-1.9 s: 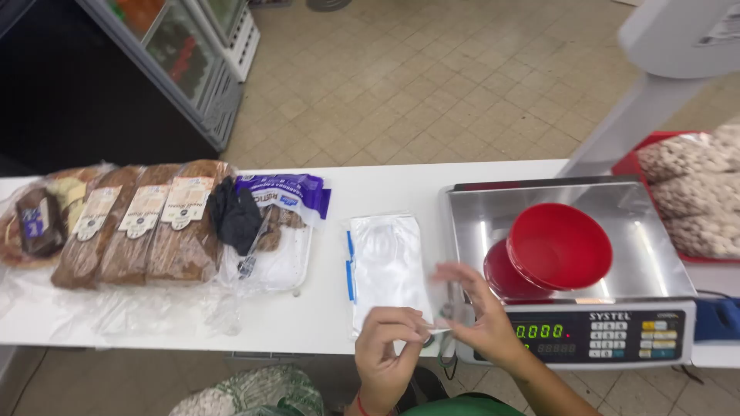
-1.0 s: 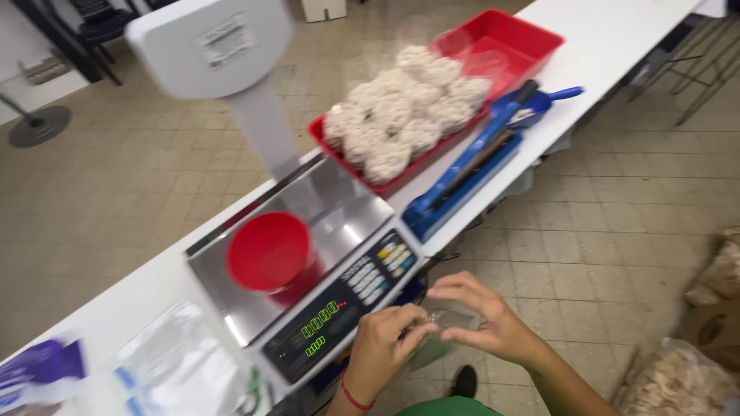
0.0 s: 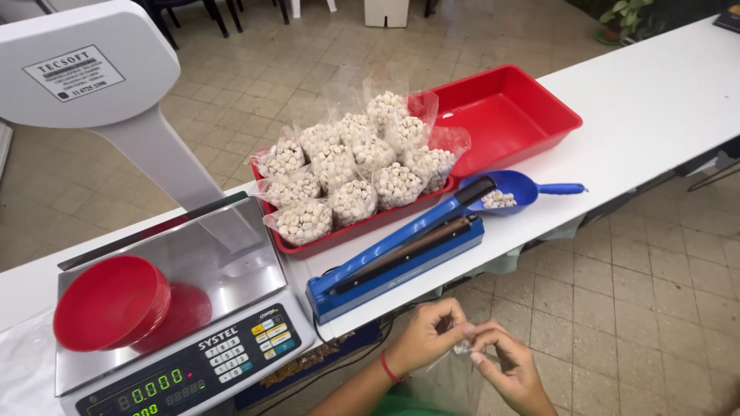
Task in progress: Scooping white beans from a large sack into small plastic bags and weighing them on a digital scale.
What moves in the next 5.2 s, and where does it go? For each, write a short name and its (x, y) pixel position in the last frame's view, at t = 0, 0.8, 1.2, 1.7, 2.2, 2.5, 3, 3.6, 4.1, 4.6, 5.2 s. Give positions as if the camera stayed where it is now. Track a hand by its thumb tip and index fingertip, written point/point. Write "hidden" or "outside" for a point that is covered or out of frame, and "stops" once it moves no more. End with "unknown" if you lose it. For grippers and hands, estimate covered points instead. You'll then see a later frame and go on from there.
small clear plastic bag: (449, 379) (454, 281) (498, 256) (534, 259) (516, 268) (508, 278) (515, 262) (527, 287) (475, 283) outside outside
blue plastic scoop: (504, 192) (504, 192) (504, 192) (504, 192) (504, 192) (504, 192) (504, 192) (504, 192) (500, 194) (371, 332) outside
left hand: (475, 327)/(459, 333) (455, 254)/(452, 254) (472, 234)/(470, 239) (514, 247)/(511, 220) (519, 244)/(513, 252) (483, 260)/(489, 259) (534, 275)/(531, 272) (497, 296)/(504, 279) (456, 307)/(454, 285) outside outside
right hand: (473, 353)/(473, 353) (461, 268)/(463, 267) (522, 231)/(520, 239) (541, 235)/(540, 238) (547, 281)/(545, 278) (537, 296)/(526, 283) (509, 300)/(513, 295) (549, 276)/(535, 262) (557, 200)/(548, 188) unknown

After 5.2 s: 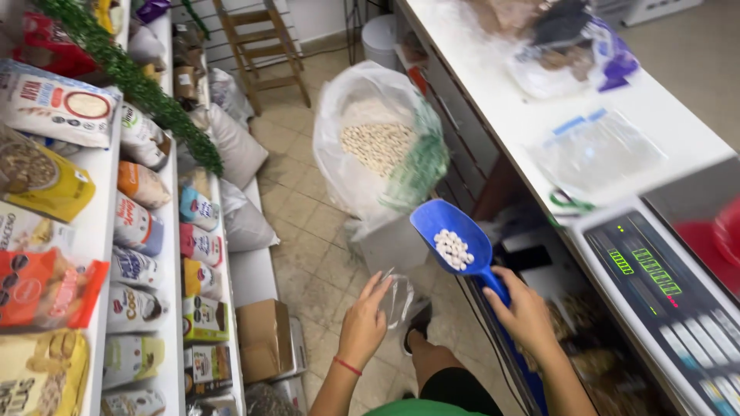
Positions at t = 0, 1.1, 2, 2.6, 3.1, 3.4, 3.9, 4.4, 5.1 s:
small clear plastic bag: (397, 300) (360, 150) (334, 105) (362, 81) (396, 143) (397, 159) (396, 153) (380, 123) (364, 107)
blue plastic scoop: (454, 239) (389, 148) (374, 137) (413, 146) (418, 149) (409, 145) (400, 125) (405, 99) (392, 155)
left hand: (375, 312)/(391, 278) (346, 142)/(361, 146) (324, 99)/(339, 91) (349, 73)/(362, 56) (382, 137)/(399, 134) (388, 151)/(405, 139) (382, 152)/(396, 137) (359, 126)/(375, 108) (349, 108)/(365, 95)
right hand: (487, 291)/(490, 271) (404, 166)/(400, 154) (372, 154)/(379, 148) (423, 186)/(430, 174) (436, 191)/(444, 179) (427, 172)/(434, 167) (420, 133)/(422, 135) (433, 115)/(441, 115) (396, 174)/(401, 176)

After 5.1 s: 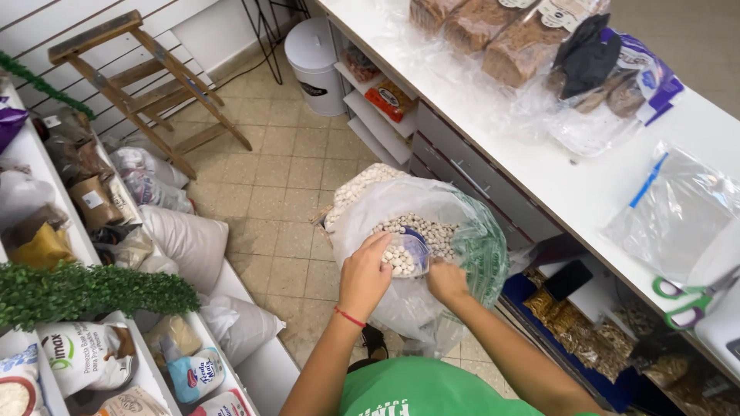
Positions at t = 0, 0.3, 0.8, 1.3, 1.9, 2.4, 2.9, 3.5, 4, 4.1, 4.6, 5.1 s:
small clear plastic bag: (401, 257) (403, 260) (395, 261) (420, 260) (429, 268) (422, 246) (460, 223) (551, 284) outside outside outside outside
blue plastic scoop: (414, 248) (389, 229) (440, 251) (480, 279) (457, 272) (422, 268) (437, 268) stops
left hand: (383, 266)/(393, 237) (379, 269)/(396, 238) (374, 265)/(389, 233) (395, 265)/(413, 242) (411, 281)/(422, 251) (402, 259)/(417, 213) (429, 214)/(450, 167) (532, 284)/(570, 234) outside outside outside outside
right hand: (429, 272)/(432, 268) (407, 247)/(408, 237) (472, 289)/(470, 272) (541, 328)/(530, 297) (502, 279)/(507, 282) (443, 282)/(447, 273) (466, 264)/(453, 222) (494, 319)/(524, 294) outside/(665, 372) outside/(722, 389) outside outside

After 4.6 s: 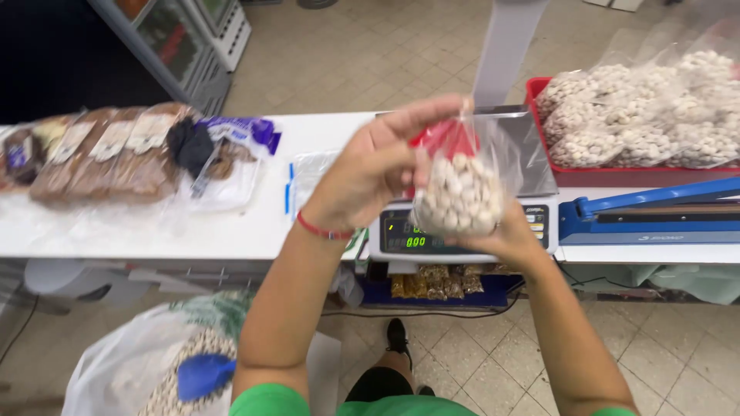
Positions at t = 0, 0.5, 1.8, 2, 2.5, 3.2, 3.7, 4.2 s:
small clear plastic bag: (462, 187) (438, 93) (433, 141) (433, 141) (433, 141) hidden hidden hidden
blue plastic scoop: (206, 376) (206, 376) (206, 376) (206, 376) (206, 376) (193, 376) (162, 389) (179, 373)
left hand: (426, 163)/(460, 110) (406, 46)/(433, 7) (420, 181)/(410, 151) (392, 279)/(391, 261) (240, 389)/(230, 375) outside outside outside
right hand: (448, 244)/(462, 174) (432, 149)/(439, 86) (472, 201)/(481, 170) (447, 292)/(441, 284) (321, 379)/(313, 369) (232, 360)/(227, 359) (203, 390)/(196, 379) (244, 376)/(231, 361)

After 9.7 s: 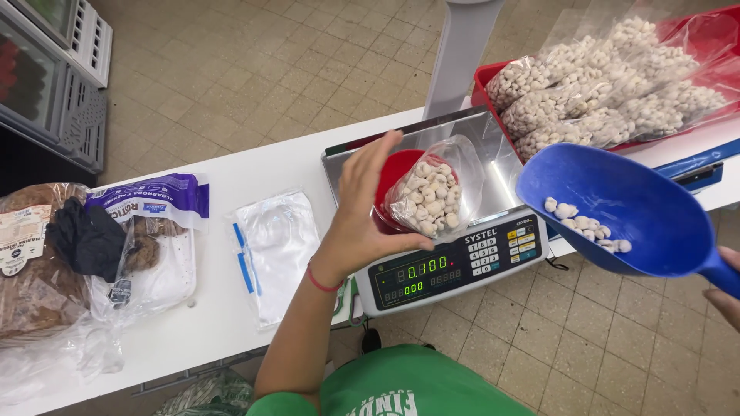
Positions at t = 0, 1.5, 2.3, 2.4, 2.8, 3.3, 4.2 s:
small clear plastic bag: (431, 193) outside outside outside outside outside outside
blue plastic scoop: (619, 211) outside outside outside outside outside outside
left hand: (435, 250)/(396, 139) outside outside outside outside outside outside
right hand: (704, 291)/(712, 246) outside outside outside outside outside outside

